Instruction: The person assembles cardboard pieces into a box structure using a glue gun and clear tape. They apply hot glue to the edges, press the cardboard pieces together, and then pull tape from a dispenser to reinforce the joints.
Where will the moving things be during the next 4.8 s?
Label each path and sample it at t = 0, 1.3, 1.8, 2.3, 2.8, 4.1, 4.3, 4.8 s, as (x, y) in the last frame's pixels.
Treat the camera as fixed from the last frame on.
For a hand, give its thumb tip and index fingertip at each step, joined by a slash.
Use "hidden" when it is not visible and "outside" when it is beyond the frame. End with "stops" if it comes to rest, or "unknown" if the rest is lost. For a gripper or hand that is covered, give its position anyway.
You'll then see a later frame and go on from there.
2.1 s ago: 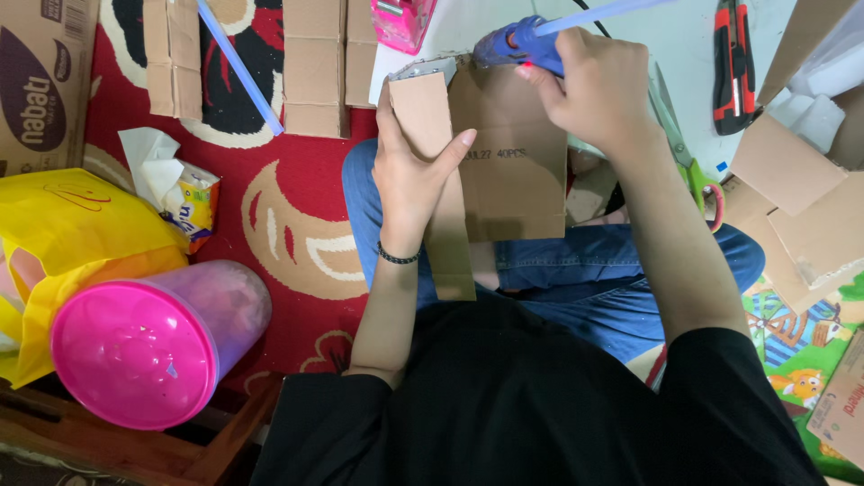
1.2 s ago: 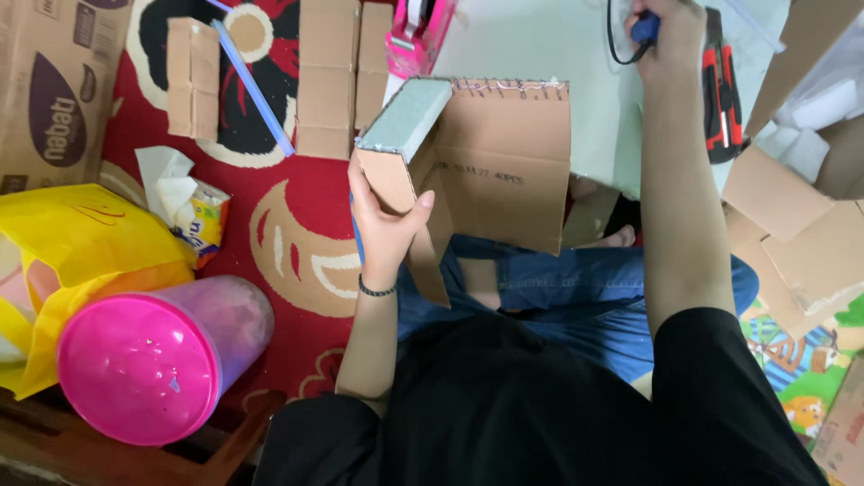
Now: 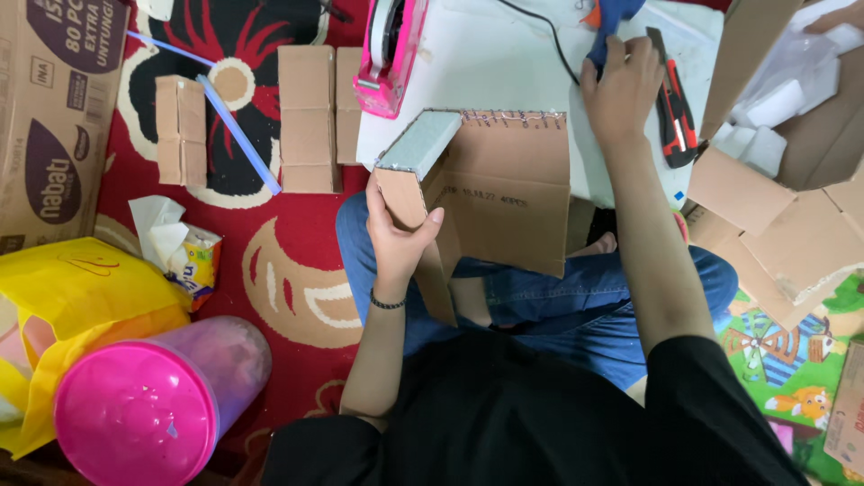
cardboard box with white foam end: (467, 196) (503, 237) (514, 239) (524, 242) (522, 234) (506, 238) (513, 247) (523, 260)
left hand: (439, 211)/(381, 166) (500, 331)/(456, 200) (525, 324)/(472, 206) (532, 328)/(485, 209) (531, 307)/(486, 202) (541, 299)/(458, 213) (525, 351)/(463, 225) (500, 288)/(497, 187)
right hand: (591, 59)/(611, 41) (562, 281)/(544, 186) (560, 267)/(552, 184) (569, 266)/(563, 192) (568, 258)/(564, 180) (510, 335)/(529, 198) (498, 331)/(536, 206) (521, 328)/(549, 227)

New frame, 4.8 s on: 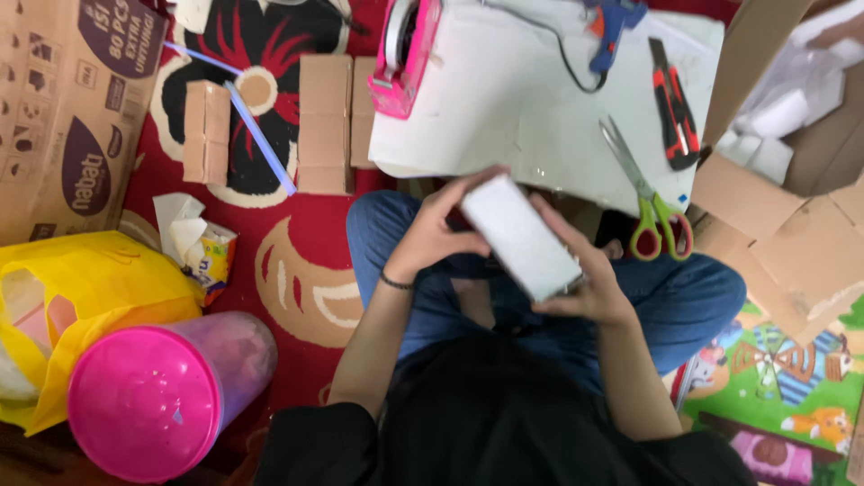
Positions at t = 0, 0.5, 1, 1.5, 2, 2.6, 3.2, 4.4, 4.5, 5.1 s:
cardboard box with white foam end: (521, 238) (517, 249) (520, 266) (541, 232) (544, 232) (537, 233) (540, 237) (555, 232) stops
left hand: (498, 264)/(496, 168) (501, 288)/(488, 205) (502, 318)/(487, 241) (530, 272)/(500, 178) (543, 239)/(536, 195) (553, 227)/(550, 209) (552, 229)/(553, 215) (577, 231)/(564, 207) (581, 229)/(568, 208) (583, 234)/(571, 214)
right hand: (519, 306)/(546, 205) (604, 254)/(545, 220) (606, 286)/(552, 252) (608, 229)/(580, 216) (596, 225)/(572, 215) (567, 213)/(550, 212) (563, 216)/(553, 218) (596, 211)/(579, 217) (597, 210)/(583, 215) (599, 214)/(587, 218)

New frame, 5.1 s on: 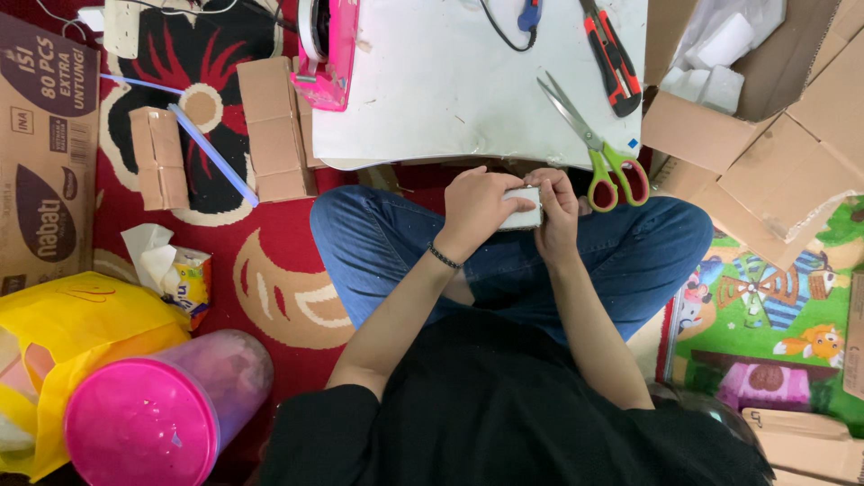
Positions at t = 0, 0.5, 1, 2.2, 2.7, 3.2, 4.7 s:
cardboard box with white foam end: (513, 207) (512, 210) (514, 210) (498, 203) (501, 210) (460, 242) (272, 129)
blue hot glue gun: (531, 11) (531, 11) (531, 11) (531, 11) (531, 11) (531, 11) (511, 66)
left hand: (532, 202)/(520, 185) (531, 206)/(522, 188) (533, 202)/(527, 188) (474, 204)/(468, 173) (491, 239)/(460, 162) (442, 315)/(438, 285) (322, 197)/(325, 194)
right hand: (548, 180)/(538, 186) (543, 190)/(532, 187) (549, 192)/(538, 185) (552, 179)/(537, 173) (577, 189)/(544, 173) (650, 171)/(640, 188) (517, 73)/(502, 78)

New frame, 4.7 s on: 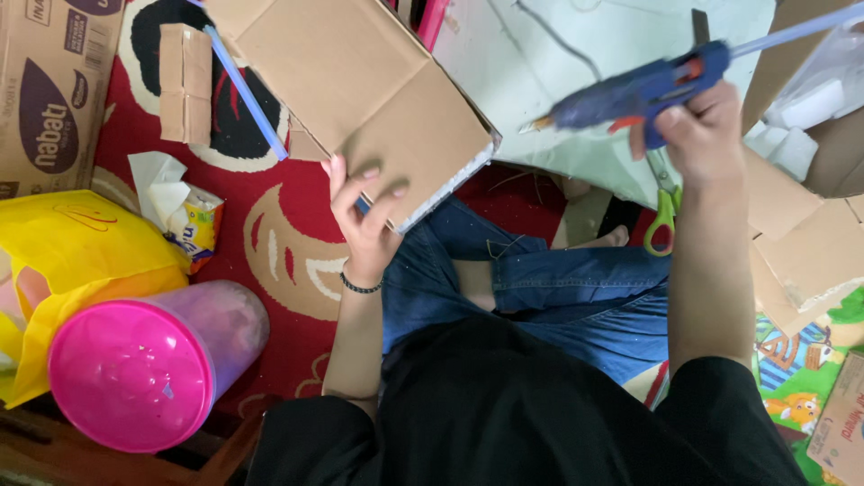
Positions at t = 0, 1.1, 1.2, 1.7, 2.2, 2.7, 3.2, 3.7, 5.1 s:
cardboard box with white foam end: (362, 101) (357, 108) (356, 108) (351, 105) (347, 106) (330, 109) (329, 122) (488, 153) (577, 220)
blue hot glue gun: (645, 94) (579, 108) (577, 109) (569, 110) (563, 115) (526, 138) (640, 32) outside (763, 98)
left hand: (397, 187)/(402, 186) (415, 175)/(384, 163) (414, 173)/(383, 164) (409, 172)/(378, 163) (402, 174)/(382, 166) (356, 189)/(387, 163) (407, 234)/(376, 217) (463, 258)/(468, 265) (547, 272)/(534, 211)
right hand: (659, 108)/(632, 105) (585, 128)/(596, 128) (580, 127)/(593, 131) (569, 131)/(589, 118) (573, 134)/(591, 121) (535, 147)/(553, 117) outside/(639, 15) (635, 4)/(643, 16) (628, 290)/(673, 214)

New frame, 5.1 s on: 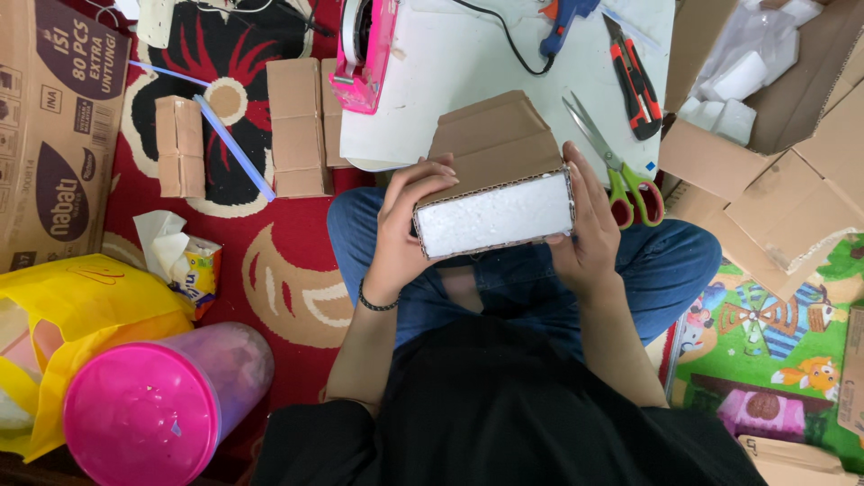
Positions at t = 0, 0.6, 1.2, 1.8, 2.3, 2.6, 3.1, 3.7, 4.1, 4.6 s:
cardboard box with white foam end: (493, 182) (529, 234) (524, 247) (493, 231) (482, 229) (485, 225) (515, 226) (524, 229) (509, 208) (477, 226)
left hand: (480, 234)/(454, 179) (525, 293)/(488, 205) (517, 294)/(487, 219) (490, 272)/(471, 209) (474, 274)/(453, 210) (484, 266)/(452, 204) (518, 263)/(474, 212) (520, 270)/(478, 198) (499, 259)/(467, 147) (514, 232)/(502, 206)
right hand: (546, 236)/(570, 164) (590, 269)/(621, 200) (583, 284)/(602, 228) (847, 203)/(851, 224) (615, 211)/(614, 202) (567, 247)/(563, 210) (544, 264)/(587, 193) (542, 269)/(577, 197) (512, 231)/(568, 186) (478, 236)/(506, 213)

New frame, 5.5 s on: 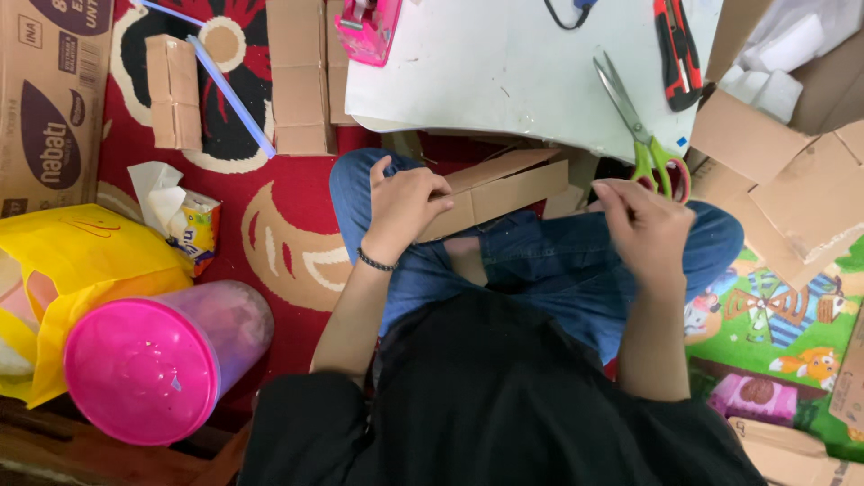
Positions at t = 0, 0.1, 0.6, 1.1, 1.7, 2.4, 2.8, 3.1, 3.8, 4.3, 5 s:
cardboard box with white foam end: (483, 193) (482, 193) (483, 186) (476, 189) (463, 189) (471, 197) (474, 196) (476, 193) (480, 184) (496, 173) (522, 168)
left hand: (451, 201)/(449, 197) (446, 196)/(443, 194) (455, 181)/(451, 182) (452, 181)/(441, 166) (259, 184)/(324, 120) (445, 214)/(427, 184) (455, 207)/(440, 182) (452, 206)/(437, 183) (517, 212)/(520, 190) (510, 213)/(419, 128) (537, 202)/(488, 123)
right hand: (596, 187)/(597, 190) (685, 188)/(671, 182) (619, 208)/(627, 188) (445, 220)/(447, 168) (450, 215)/(451, 168) (462, 193)/(457, 178) (445, 184)/(446, 180) (520, 133)/(507, 152) (524, 204)/(527, 187) (544, 188)/(549, 183) (565, 185)/(563, 169)

